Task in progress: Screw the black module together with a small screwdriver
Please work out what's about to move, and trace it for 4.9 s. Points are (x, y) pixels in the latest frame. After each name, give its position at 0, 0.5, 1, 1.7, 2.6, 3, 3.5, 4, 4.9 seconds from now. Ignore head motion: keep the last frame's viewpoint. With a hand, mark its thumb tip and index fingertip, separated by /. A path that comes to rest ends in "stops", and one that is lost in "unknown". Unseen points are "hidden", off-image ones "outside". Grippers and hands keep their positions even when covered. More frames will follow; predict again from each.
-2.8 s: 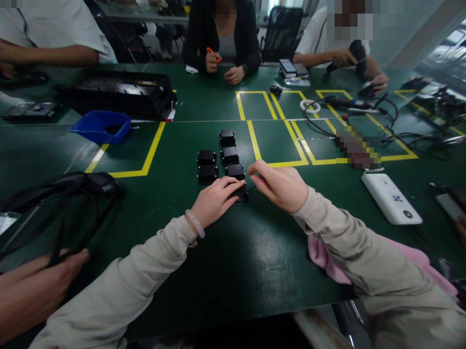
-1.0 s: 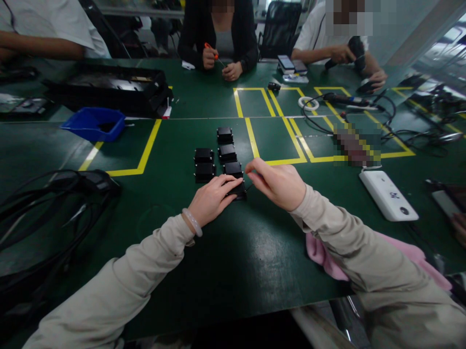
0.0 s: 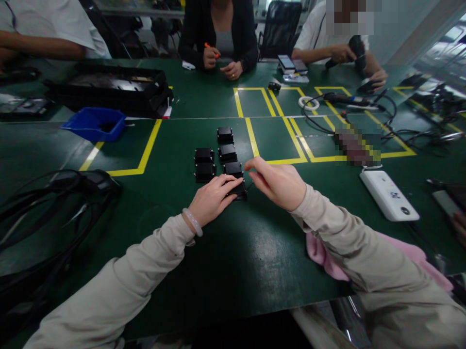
small screwdriver: (253, 183) (254, 184) (254, 183) (254, 182) (258, 178) (269, 179) (272, 183) stops
right hand: (250, 175)/(246, 172) (248, 176)/(248, 174) (250, 176)/(247, 172) (250, 175)/(247, 173) (256, 171)/(251, 171) (271, 180)/(262, 176) (278, 189)/(271, 177) (296, 173)/(290, 164) unknown

